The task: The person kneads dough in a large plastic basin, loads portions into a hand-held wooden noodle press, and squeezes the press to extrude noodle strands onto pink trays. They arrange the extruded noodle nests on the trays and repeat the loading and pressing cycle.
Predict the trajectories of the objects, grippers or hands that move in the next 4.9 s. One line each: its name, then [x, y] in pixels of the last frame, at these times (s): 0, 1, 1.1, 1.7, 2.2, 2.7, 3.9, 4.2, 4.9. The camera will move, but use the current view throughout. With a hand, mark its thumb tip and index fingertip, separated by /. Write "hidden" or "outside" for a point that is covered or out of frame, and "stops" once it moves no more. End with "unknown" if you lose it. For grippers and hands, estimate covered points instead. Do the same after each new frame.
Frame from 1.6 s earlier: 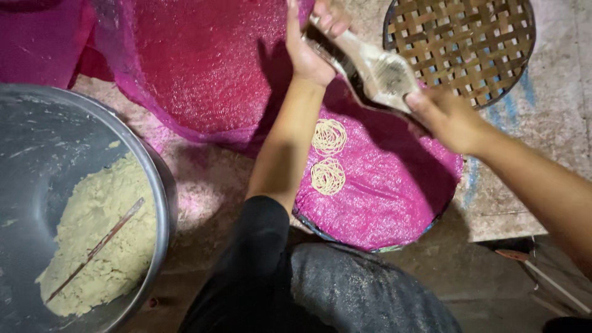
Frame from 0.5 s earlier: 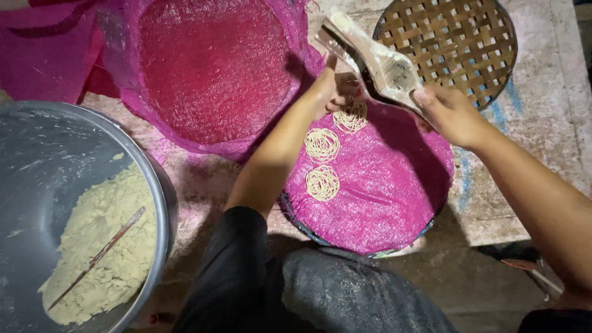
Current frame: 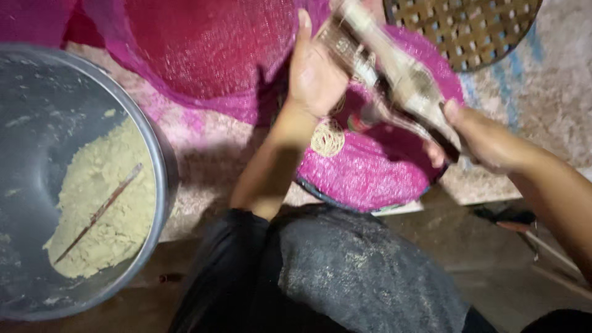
wooden noodle press: [405, 97] [390, 152] [401, 148] [401, 122] [321, 210] outside outside outside outside
narrow wooden spatula: [99, 213] [99, 213] [99, 213] [99, 213] [99, 213] [99, 213] [99, 213] [99, 213] [113, 159]
left hand: [302, 24]/[345, 14] [300, 76]/[325, 97] [312, 81]/[336, 100] [338, 103]/[360, 111] [311, 181]/[310, 150] outside/[108, 326] outside [9, 229]/outside outside
right hand: [454, 104]/[431, 143] [420, 166]/[420, 164] [433, 160]/[436, 163] [431, 143]/[436, 159] [385, 237]/[380, 170] outside/[177, 283] outside [30, 234]/outside [143, 153]/[139, 145]

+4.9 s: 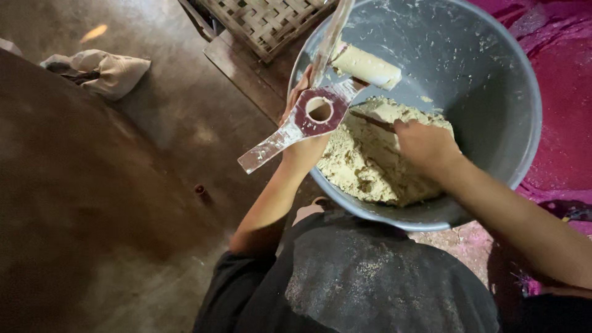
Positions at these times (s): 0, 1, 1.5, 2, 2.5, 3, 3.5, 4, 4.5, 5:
wooden noodle press: [319, 107] [347, 102] [356, 99] [344, 106] [333, 82] [327, 74] [323, 63] [329, 72] [279, 34] [374, 122]
narrow wooden spatula: [381, 124] [425, 124] [400, 97] [405, 110] [376, 72] [389, 104] [392, 91] [390, 117] [401, 134] hidden
left hand: [340, 108]/[317, 79] [355, 124]/[347, 70] [370, 113]/[364, 71] [355, 120]/[362, 81] [354, 97]/[343, 59] [339, 84]/[333, 56] [336, 72]/[329, 44] [331, 72]/[310, 21] [300, 61]/[301, 46] [369, 148]/[376, 115]
right hand: [403, 141]/[401, 133] [449, 127]/[428, 129] [410, 109]/[417, 108] [447, 115]/[432, 110] [421, 117]/[399, 74] [414, 132]/[394, 126] [410, 132]/[407, 115] [406, 131]/[398, 112] [422, 132]/[409, 94] [450, 116]/[470, 58]

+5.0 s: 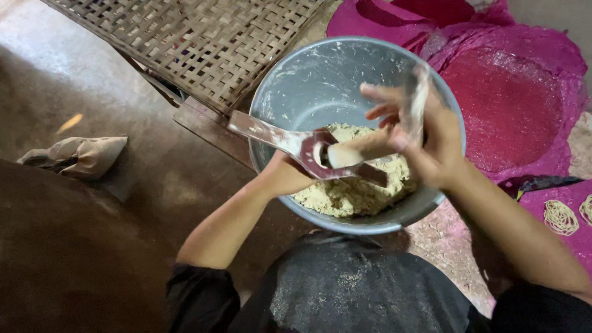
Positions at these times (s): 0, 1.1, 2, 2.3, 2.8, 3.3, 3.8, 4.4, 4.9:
wooden noodle press: [331, 154] outside outside outside outside outside outside outside outside
round tray with pink mesh: [560, 217] [562, 250] outside stops
left hand: [337, 178]/[336, 147] [443, 245]/[444, 217] [563, 199]/outside outside [547, 203]/[565, 214] [549, 199]/[569, 214] [528, 225]/[541, 249] [514, 290]/[539, 280] [527, 292]/[550, 280]
right hand: [389, 135]/[388, 85] outside outside outside outside outside outside outside outside

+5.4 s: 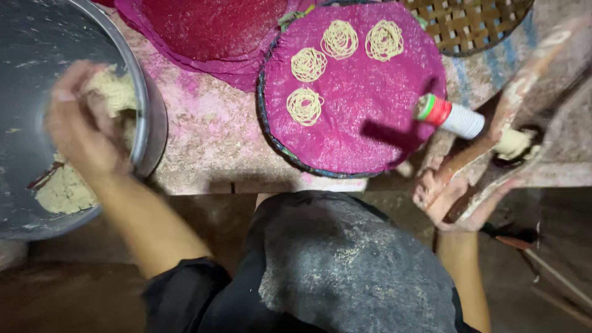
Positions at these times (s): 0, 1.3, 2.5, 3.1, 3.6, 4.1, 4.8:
wooden noodle press: [504, 141] [407, 142] [393, 114] [393, 98] [437, 90] [367, 213] [348, 132]
left hand: [79, 96]/[89, 72] [293, 80]/[371, 36] [296, 42]/[324, 51] [329, 13]/[335, 43] [322, 32]/[346, 44] [352, 215]/[378, 197] [326, 161]/[336, 162]
right hand: [521, 187]/[440, 172] [473, 162]/[412, 170] [425, 127]/[434, 161] [420, 119]/[427, 146] [466, 140]/[458, 128] [409, 206]/[419, 159] [450, 107]/[452, 86]

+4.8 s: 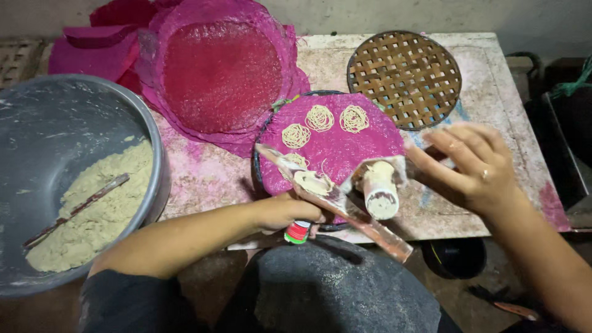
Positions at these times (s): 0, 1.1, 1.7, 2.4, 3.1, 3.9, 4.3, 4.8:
wooden noodle press: [338, 192] [326, 205] [244, 193] [212, 213] [107, 213] outside outside outside
narrow wooden spatula: [77, 211] [77, 211] [77, 211] [77, 211] [77, 211] [102, 216] [90, 217] [75, 217]
noodle nest: [324, 188] [324, 188] [324, 194] [327, 169] [102, 195] hidden hidden hidden
left hand: [320, 218]/[329, 220] [313, 232]/[325, 229] [261, 217]/[271, 202] [227, 226]/[235, 226] [131, 214]/[80, 190] outside outside outside
right hand: [416, 169]/[414, 152] [396, 236]/[397, 237] [330, 214]/[330, 184] [328, 181]/[325, 159] [96, 245]/[69, 222] [125, 211]/[112, 198] [113, 179]/[123, 176] [101, 208]/[96, 210]

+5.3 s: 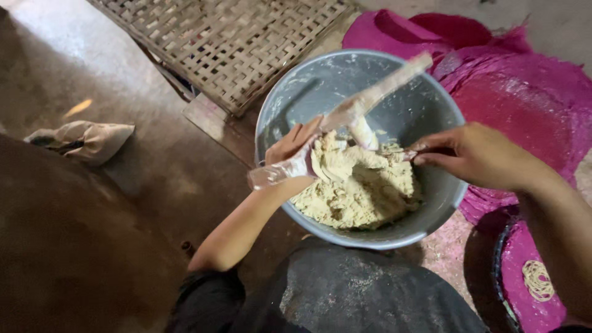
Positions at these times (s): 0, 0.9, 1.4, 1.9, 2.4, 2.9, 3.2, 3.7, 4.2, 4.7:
wooden noodle press: [326, 150] [307, 141] [305, 137] [321, 146] [297, 112] [287, 102] [322, 131] [349, 193] [367, 184] outside
narrow wooden spatula: [400, 153] [385, 145] [389, 136] [360, 158] [339, 173] [341, 171] [363, 193] stops
round tray with pink mesh: [536, 277] [536, 277] [536, 277] [536, 277] [536, 277] [536, 277] [536, 277] [536, 277] [536, 277] [524, 271]
left hand: [325, 153]/[322, 123] [315, 152]/[318, 125] [309, 140]/[305, 109] [324, 152]/[324, 123] [306, 122]/[295, 91] [295, 111]/[268, 75] [326, 162]/[332, 152] [347, 207]/[351, 175] [361, 222]/[376, 168] [453, 263]/[447, 229]
right hand: [418, 161]/[408, 158] [433, 160]/[429, 153] [421, 156]/[403, 143] [366, 164]/[359, 156] [353, 186]/[340, 161] [349, 186]/[339, 166] [396, 138]/[419, 88] [384, 211]/[378, 200] [401, 251]/[379, 211] outside

